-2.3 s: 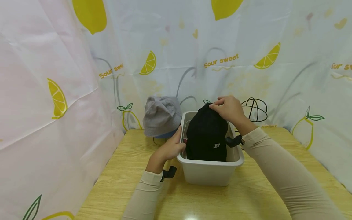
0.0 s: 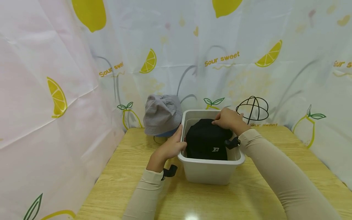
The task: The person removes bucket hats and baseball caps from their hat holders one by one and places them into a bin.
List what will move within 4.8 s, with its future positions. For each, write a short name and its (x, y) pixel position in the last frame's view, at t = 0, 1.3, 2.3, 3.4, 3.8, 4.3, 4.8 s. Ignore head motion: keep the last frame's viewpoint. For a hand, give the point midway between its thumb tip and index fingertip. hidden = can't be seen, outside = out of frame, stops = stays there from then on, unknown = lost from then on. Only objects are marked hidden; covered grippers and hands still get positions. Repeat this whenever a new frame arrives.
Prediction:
right hand: (211, 123) (215, 114) (223, 118) (225, 130) (226, 130) stops

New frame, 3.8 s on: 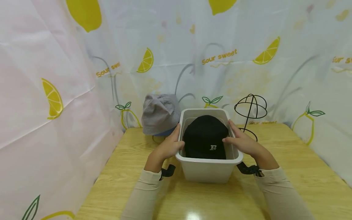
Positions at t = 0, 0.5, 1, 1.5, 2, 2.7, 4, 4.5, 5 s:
gray bucket hat: (161, 113) (161, 113) (161, 113) (161, 113) (161, 113) (166, 115) (163, 110) (163, 104) (167, 95)
left hand: (179, 132) (178, 132) (178, 129) (177, 124) (172, 112) (162, 99) (151, 96) (150, 86) (155, 76)

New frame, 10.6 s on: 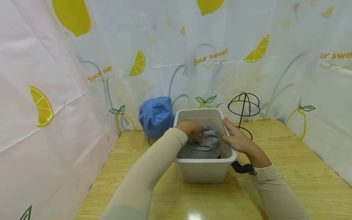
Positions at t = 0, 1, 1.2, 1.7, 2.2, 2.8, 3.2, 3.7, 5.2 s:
left hand: (204, 136) (208, 119) (204, 115) (192, 101) unknown

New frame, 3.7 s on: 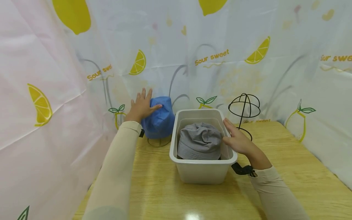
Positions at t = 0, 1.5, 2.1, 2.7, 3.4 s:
blue bucket hat: (159, 118) (162, 117) (162, 111) (161, 103) (164, 94)

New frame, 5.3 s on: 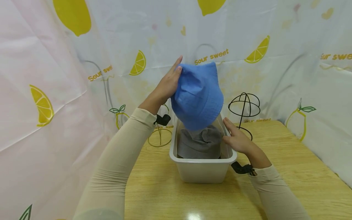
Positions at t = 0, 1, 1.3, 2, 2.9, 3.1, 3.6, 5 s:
blue bucket hat: (197, 96) (190, 122) (191, 125) (192, 131) (194, 134) (195, 135) (199, 138) (205, 145)
left hand: (179, 59) (184, 85) (187, 89) (194, 98) (194, 119) (196, 123) (200, 128) (203, 141)

